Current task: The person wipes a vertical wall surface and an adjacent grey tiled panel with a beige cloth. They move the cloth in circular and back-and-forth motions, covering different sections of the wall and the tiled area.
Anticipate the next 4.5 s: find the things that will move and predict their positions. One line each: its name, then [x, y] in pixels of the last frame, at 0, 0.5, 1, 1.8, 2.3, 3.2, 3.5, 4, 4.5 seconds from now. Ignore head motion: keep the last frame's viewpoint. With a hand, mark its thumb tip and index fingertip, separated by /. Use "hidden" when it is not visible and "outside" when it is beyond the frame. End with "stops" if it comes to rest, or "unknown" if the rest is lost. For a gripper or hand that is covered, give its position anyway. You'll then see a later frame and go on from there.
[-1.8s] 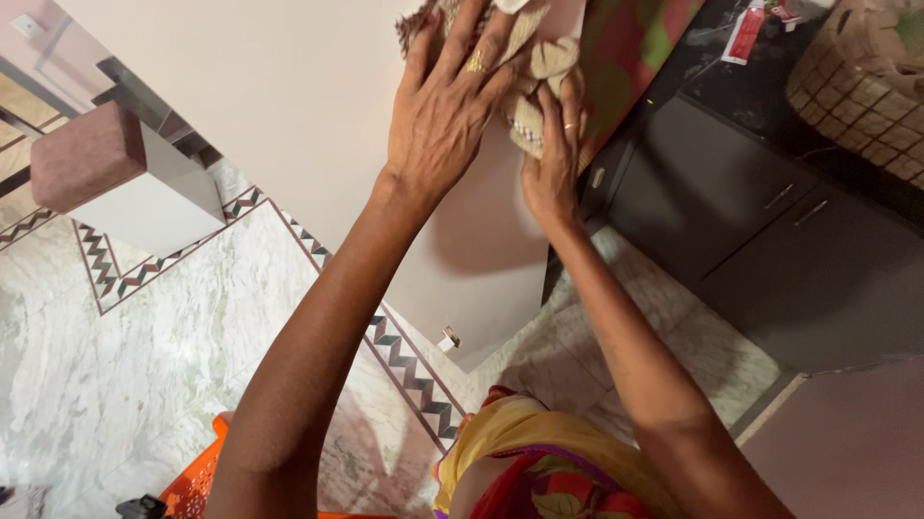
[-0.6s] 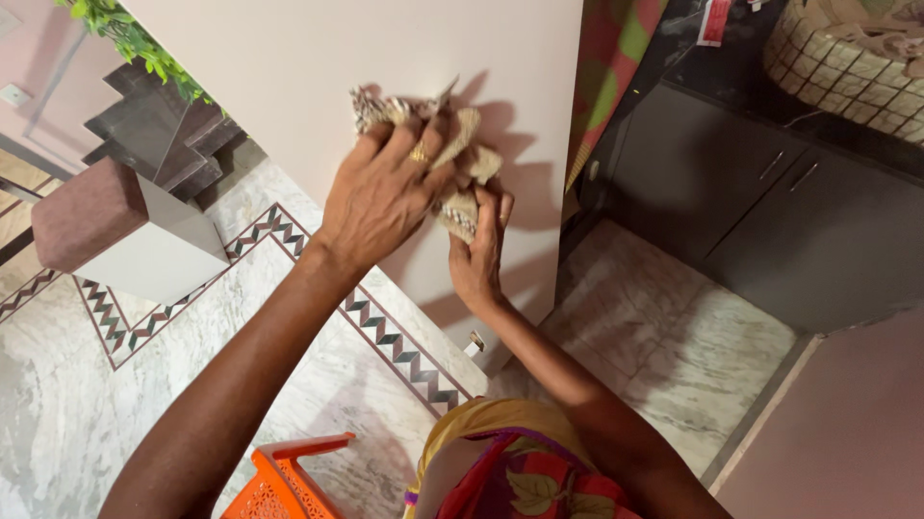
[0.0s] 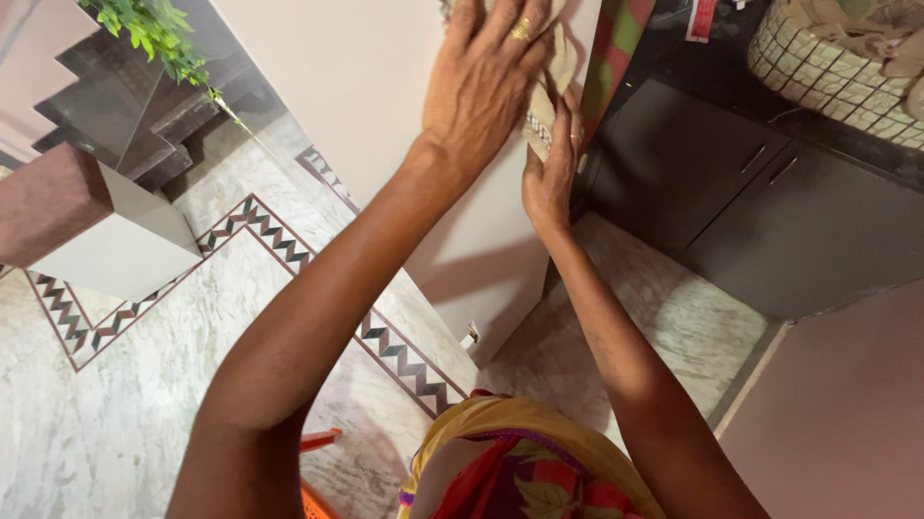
beige cloth with striped trim: [543, 69] [533, 110] [486, 184] [407, 76] [436, 153] [479, 160] [480, 73] [495, 97] [489, 179]
left hand: [523, 76]/[537, 24] [512, 159]/[536, 109] [457, 222]/[475, 178] [371, 104]/[374, 74] [407, 189]/[413, 163] [447, 199]/[461, 151] [449, 106]/[455, 43] [472, 144]/[477, 101] [467, 214]/[473, 182]
right hand: [533, 142]/[560, 94] [511, 215]/[535, 176] [468, 260]/[493, 231] [420, 175]/[431, 134] [429, 247]/[442, 221] [476, 230]/[494, 189] [493, 160]/[509, 102] [488, 205]/[509, 170] [459, 253]/[490, 241]

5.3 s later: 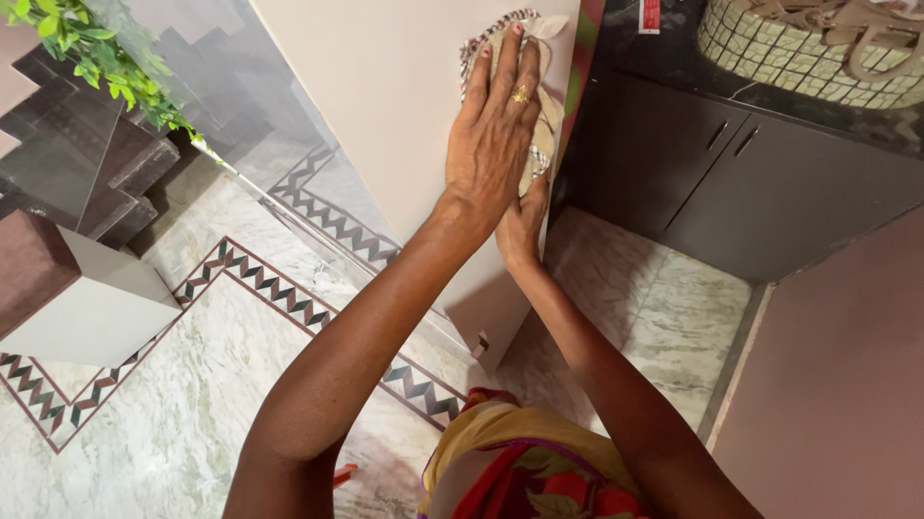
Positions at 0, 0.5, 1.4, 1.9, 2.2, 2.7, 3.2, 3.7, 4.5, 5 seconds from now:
beige cloth with striped trim: [528, 89] [518, 159] [510, 177] [542, 109] [555, 74] [580, 90] [546, 166] [525, 158] [460, 184] [460, 243]
left hand: [513, 127]/[525, 71] [510, 198]/[516, 155] [501, 227]/[512, 178] [529, 163]/[539, 94] [545, 120]/[552, 55] [571, 126]/[574, 83] [543, 213]/[545, 179] [510, 216]/[522, 175] [428, 260]/[453, 211] [425, 307]/[439, 270]
right hand: [503, 170]/[528, 143] [482, 240]/[519, 204] [478, 266]/[495, 237] [487, 183]/[510, 155] [506, 135]/[531, 105] [548, 125]/[569, 102] [515, 218]/[527, 201] [497, 202]/[504, 188] [452, 243]/[480, 210] [441, 305]/[458, 277]

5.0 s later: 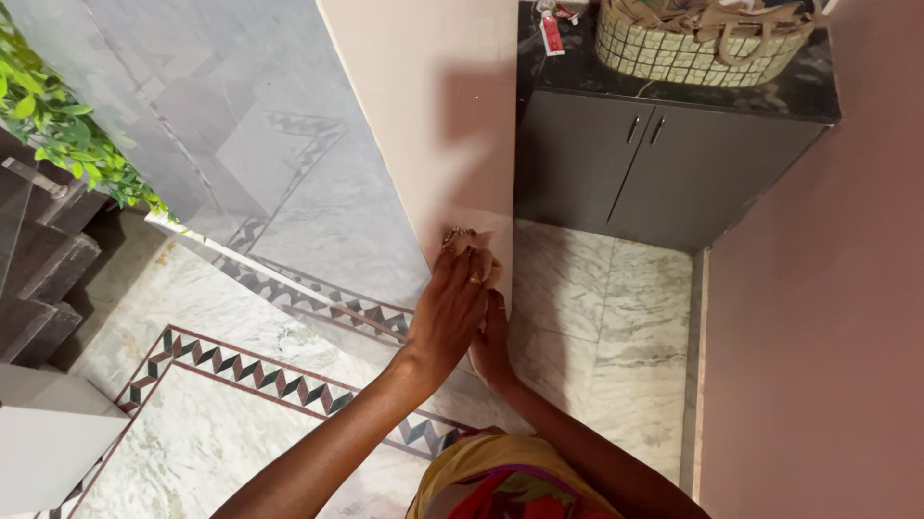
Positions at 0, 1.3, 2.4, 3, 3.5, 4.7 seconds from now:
beige cloth with striped trim: [476, 252] [469, 175] [480, 203] [499, 101] [501, 155] [496, 165]
left hand: [468, 316]/[471, 279] [470, 250]/[481, 188] [500, 251]/[495, 204] [523, 140]/[508, 90] [519, 202]/[510, 173] [501, 236]/[507, 172]
right hand: [467, 315]/[475, 285] [473, 235]/[491, 200] [487, 255]/[492, 240] [479, 145]/[495, 111] [496, 195]/[507, 172] [499, 196]/[505, 168]

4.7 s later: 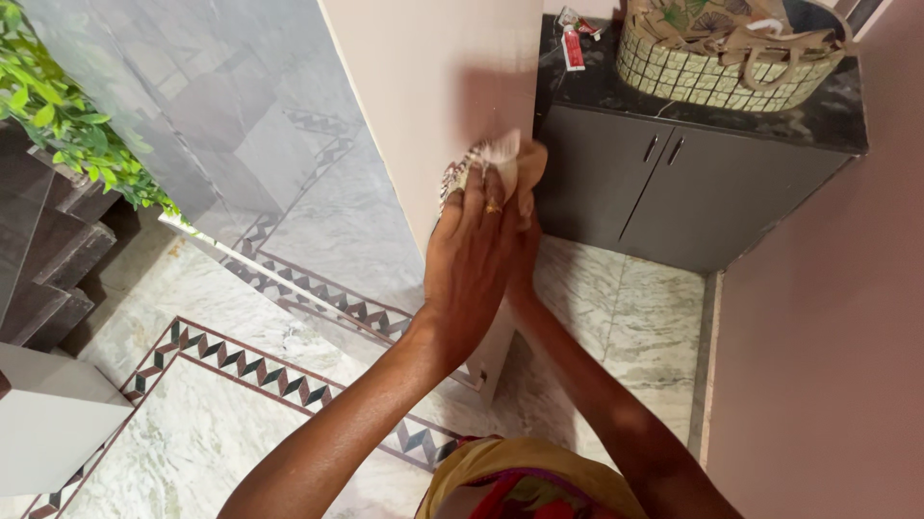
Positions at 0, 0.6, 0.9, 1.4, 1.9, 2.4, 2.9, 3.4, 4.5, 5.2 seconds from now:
beige cloth with striped trim: [500, 170] [502, 93] [501, 83] [514, 95] [504, 155] [495, 190] [490, 123] [471, 99] [383, 204] [408, 212]
left hand: [500, 242]/[509, 178] [506, 174]/[522, 110] [509, 161]/[522, 101] [524, 155]/[522, 103] [510, 202]/[508, 165] [499, 245]/[496, 209] [485, 192]/[490, 150] [442, 201]/[456, 142] [332, 277]/[335, 201] [426, 256]/[381, 196]
right hand: [503, 202]/[511, 174] [492, 128]/[502, 98] [496, 116]/[511, 91] [518, 121]/[515, 106] [497, 195]/[504, 183] [495, 224]/[498, 208] [497, 155]/[498, 130] [479, 137]/[482, 113] [467, 229]/[463, 197] [444, 255]/[458, 199]

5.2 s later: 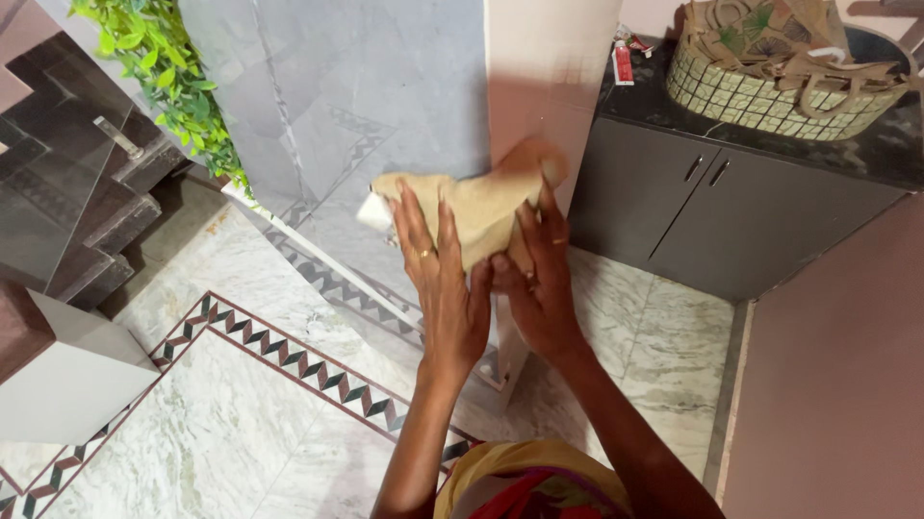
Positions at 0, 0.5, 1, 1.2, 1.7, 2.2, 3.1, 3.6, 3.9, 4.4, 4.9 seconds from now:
beige cloth with striped trim: [469, 209] [474, 219] [481, 289] [478, 282] [452, 192] [467, 257] [503, 272] [492, 164] [498, 156] [493, 225] [494, 270]
left hand: [488, 254]/[447, 190] [479, 248]/[439, 200] [489, 309]/[462, 278] [481, 306]/[444, 273] [462, 232]/[396, 175] [484, 268]/[436, 228] [492, 291]/[460, 258] [486, 207]/[438, 160] [492, 175]/[443, 125] [487, 232]/[433, 190] [484, 280]/[440, 250]
right hand: [497, 256]/[518, 201] [516, 247]/[527, 213] [511, 303]/[523, 282] [511, 297]/[519, 280] [494, 231]/[501, 211] [499, 283]/[512, 272] [511, 285]/[516, 289] [507, 210]/[522, 193] [505, 198]/[520, 175] [519, 253]/[518, 248] [513, 294]/[509, 292]

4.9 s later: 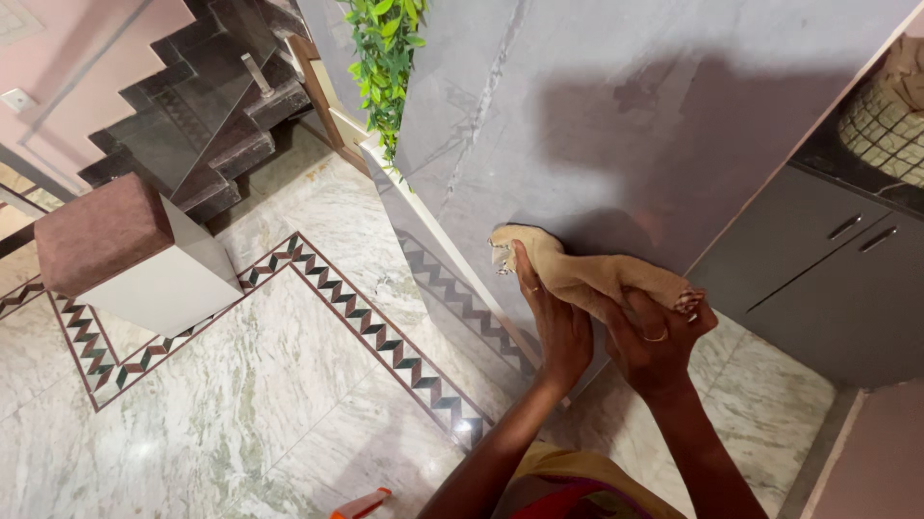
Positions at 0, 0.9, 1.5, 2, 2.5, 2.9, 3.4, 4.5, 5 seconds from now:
beige cloth with striped trim: [595, 277] [654, 160] [576, 210] [593, 180] [588, 185] [600, 151] [580, 194] [591, 158] [567, 253]
left hand: [584, 283]/[548, 245] [632, 172]/[591, 107] [531, 218]/[532, 145] [562, 193]/[532, 122] [582, 185]/[539, 111] [579, 172]/[526, 96] [559, 193]/[538, 137] [580, 147]/[539, 94] [558, 250]/[538, 211]
right hand: [606, 305]/[604, 301] [666, 243]/[671, 218] [589, 273]/[612, 258] [589, 241]/[670, 195] [603, 260]/[619, 240] [609, 218]/[655, 190] [606, 252]/[616, 237] [642, 207]/[640, 198] [605, 288]/[609, 284]

